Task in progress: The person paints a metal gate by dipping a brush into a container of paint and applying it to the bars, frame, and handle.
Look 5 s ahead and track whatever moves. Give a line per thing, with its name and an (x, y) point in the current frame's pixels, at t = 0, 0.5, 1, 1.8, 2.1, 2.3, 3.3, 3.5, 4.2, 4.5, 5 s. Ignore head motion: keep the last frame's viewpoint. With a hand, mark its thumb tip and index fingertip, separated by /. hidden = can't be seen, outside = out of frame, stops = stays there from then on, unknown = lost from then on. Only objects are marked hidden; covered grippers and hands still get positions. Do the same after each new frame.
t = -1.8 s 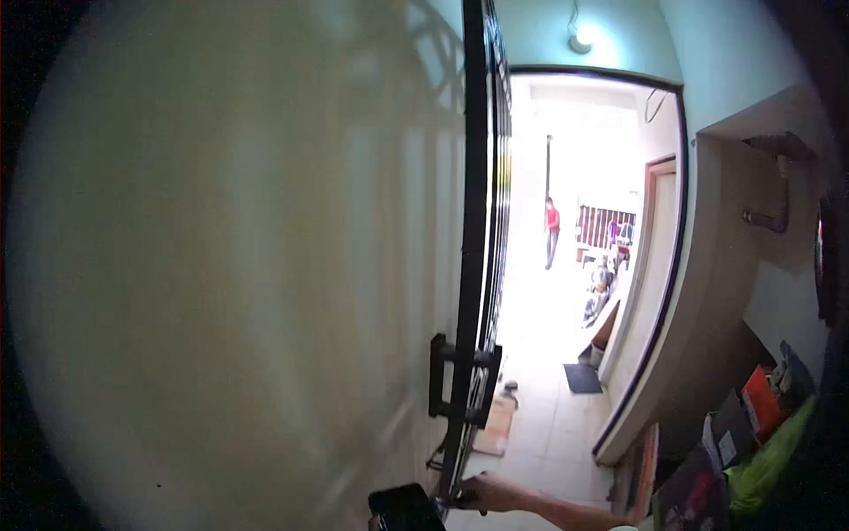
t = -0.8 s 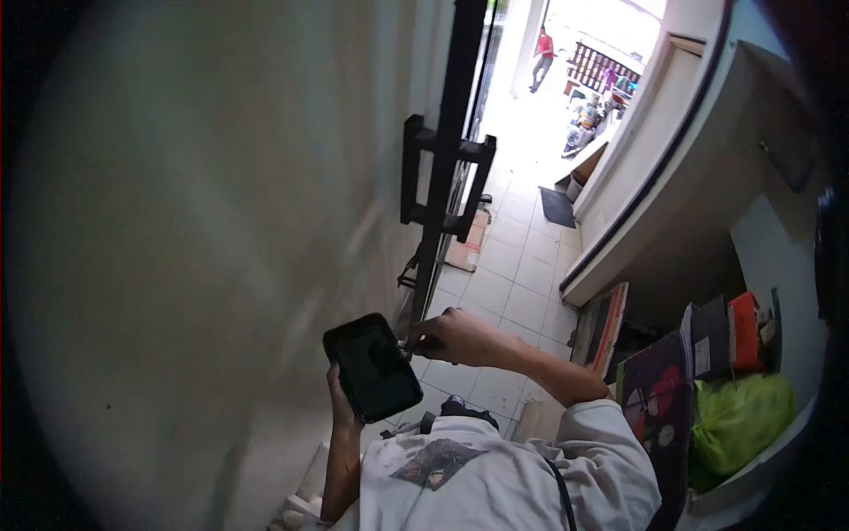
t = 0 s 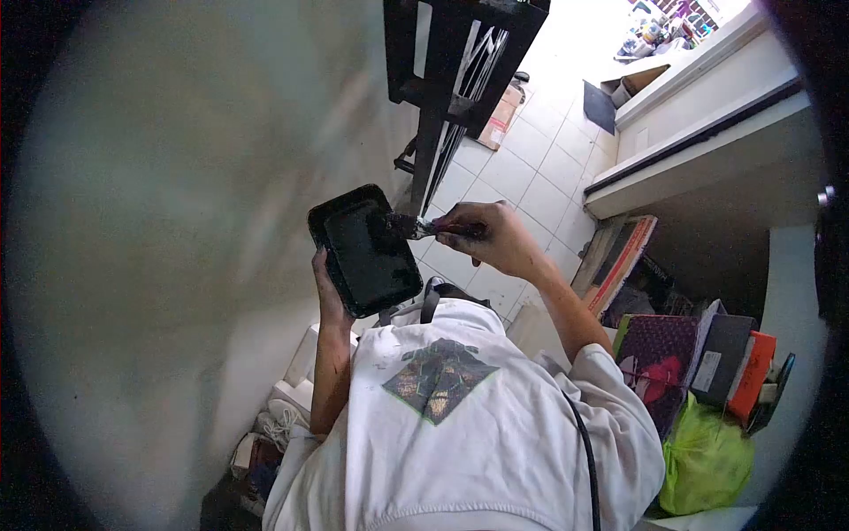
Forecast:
black rectangular paint container: (365, 251) (384, 227) (382, 234) (359, 245) (366, 247) (368, 248) (365, 263) (367, 263) (403, 243) (413, 240) (408, 234)
paintbrush: (432, 228) (455, 198) (442, 216) (419, 250) (429, 262) (431, 260) (417, 269) (424, 263) (462, 240) (476, 241) (475, 236)
left hand: (319, 246)/(345, 231) (342, 224)/(366, 211) (340, 221)/(367, 210) (320, 232)/(347, 224) (327, 233)/(352, 224) (330, 232)/(353, 223) (330, 248)/(351, 236) (331, 248)/(354, 236) (365, 230)/(391, 221) (374, 229)/(400, 220) (368, 221)/(395, 213)
right hand: (447, 239)/(439, 227) (470, 207)/(468, 202) (458, 226)/(455, 218) (429, 263)/(430, 249) (439, 280)/(438, 263) (445, 276)/(441, 262) (432, 286)/(427, 269) (439, 285)/(435, 268) (482, 256)/(477, 243) (494, 256)/(489, 242) (489, 251)/(485, 238)

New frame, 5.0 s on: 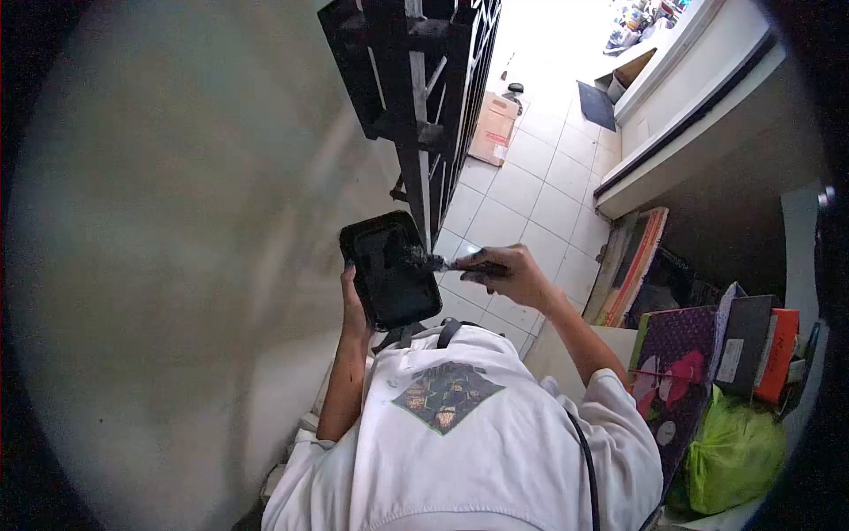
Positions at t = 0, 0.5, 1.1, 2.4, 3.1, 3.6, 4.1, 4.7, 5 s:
black rectangular paint container: (390, 271) (361, 266) (384, 278) (413, 285) (369, 276) (363, 275) (377, 256) (427, 244) (446, 239)
paintbrush: (452, 265) (415, 273) (434, 304) (475, 281) (428, 283) (417, 293) (449, 242) (497, 196) (511, 191)
left hand: (347, 263)/(377, 251) (320, 250)/(351, 243) (347, 257)/(377, 252) (374, 278)/(396, 265) (329, 263)/(358, 253) (324, 260)/(351, 253) (336, 242)/(370, 233) (384, 220)/(418, 218) (409, 215)/(437, 214)
right hand: (469, 279)/(463, 266) (427, 288)/(422, 272) (447, 325)/(448, 308) (492, 291)/(487, 279) (442, 296)/(440, 284) (426, 304)/(427, 290) (461, 261)/(460, 242) (508, 221)/(511, 197) (523, 215)/(526, 195)

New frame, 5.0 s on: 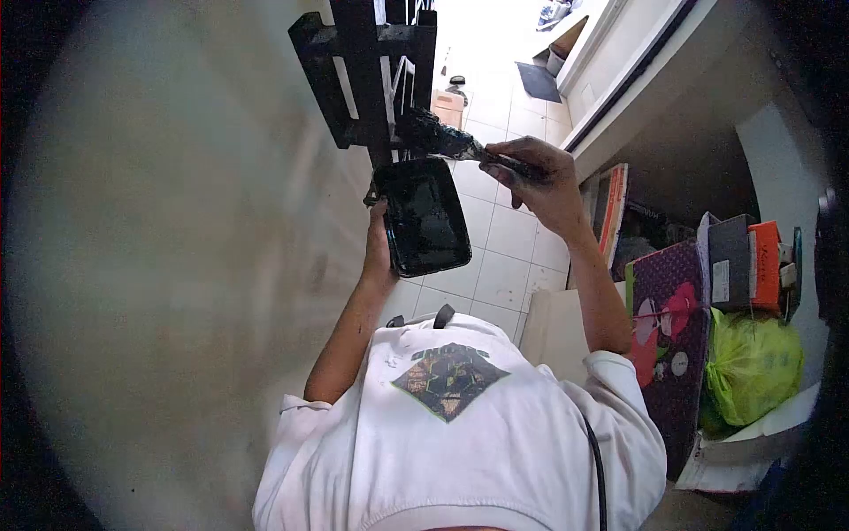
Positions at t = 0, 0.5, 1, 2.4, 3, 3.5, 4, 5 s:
black rectangular paint container: (422, 218) (439, 215) (452, 202) (447, 200) (444, 205) (442, 223) (416, 240) (395, 247)
paintbrush: (475, 151) (478, 140) (483, 134) (481, 124) (470, 172) (422, 105) outside hidden
left hand: (383, 199)/(408, 197) (403, 199)/(424, 197) (415, 189)/(435, 186) (409, 185)/(434, 182) (409, 185)/(434, 184) (411, 197)/(430, 195) (377, 221)/(408, 217) (352, 232)/(383, 224)
right hand: (491, 169)/(489, 153) (495, 159)/(493, 138) (501, 153)/(499, 135) (495, 162)/(495, 139) (484, 207)/(478, 180) (448, 151)/(442, 120) outside unknown

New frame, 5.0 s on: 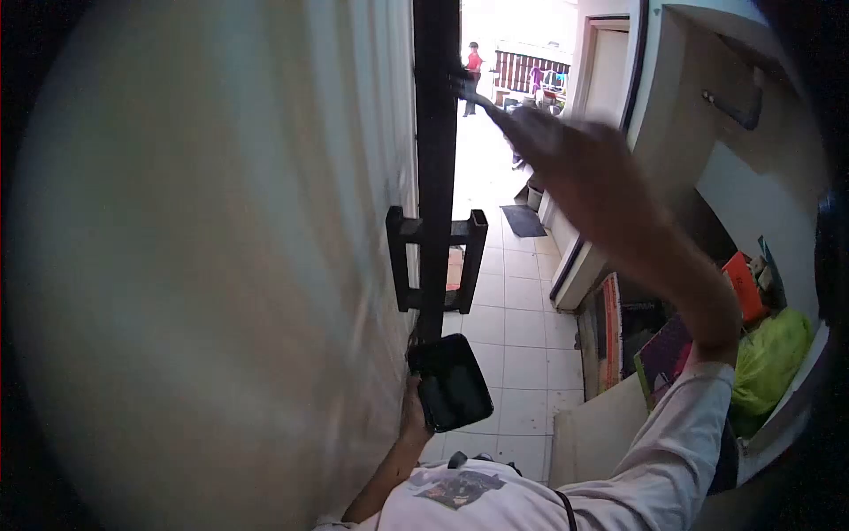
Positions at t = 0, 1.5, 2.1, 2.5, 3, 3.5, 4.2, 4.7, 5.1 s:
black rectangular paint container: (450, 382) (411, 405) (405, 409) (404, 406) (405, 410) (401, 411) (399, 412) (426, 424) (430, 421)
paintbrush: (488, 106) (481, 280) (471, 310) (462, 322) (474, 291) (455, 368) (455, 341) (450, 354) (463, 321)
left hand: (415, 373)/(436, 366) (380, 397)/(400, 392) (373, 403)/(392, 399) (372, 402)/(389, 398) (373, 405)/(389, 402) (368, 408)/(385, 403) (365, 414)/(382, 407) (396, 431)/(408, 419) (399, 427)/(411, 414)
right hand: (524, 163)/(493, 123) (485, 297)/(480, 282) (481, 321)/(480, 311) (472, 336)/(468, 324) (482, 314)/(482, 303) (459, 372)/(459, 367) (462, 351)/(460, 340) (459, 365)/(456, 356) (477, 338)/(472, 324)

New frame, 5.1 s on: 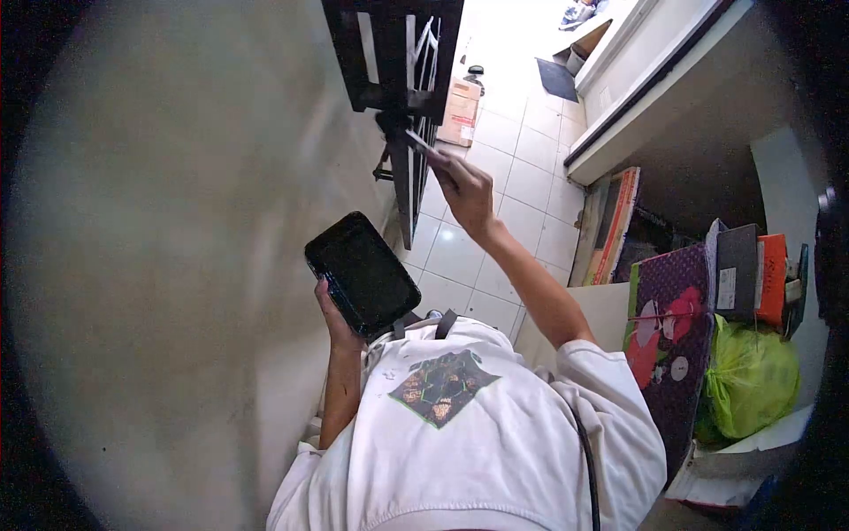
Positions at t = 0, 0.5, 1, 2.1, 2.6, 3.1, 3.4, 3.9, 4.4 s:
black rectangular paint container: (362, 275) (325, 263) (314, 266) (321, 277) (317, 281) (313, 285) (319, 289) (327, 285) (317, 297)
paintbrush: (422, 146) (413, 218) (405, 179) (418, 168) (409, 224) (410, 200) (407, 187) (405, 229) (415, 174)
left hand: (320, 278)/(343, 262) (282, 263)/(307, 251) (272, 259)/(299, 255) (278, 269)/(306, 263) unknown
right hand: (438, 174)/(433, 152) (415, 221)/(420, 219) (407, 190)/(410, 186) (421, 183)/(421, 178) (408, 230)/(412, 230) (408, 205)/(411, 204) (405, 200)/(410, 196) (406, 231)/(409, 233) (410, 189)/(416, 181)

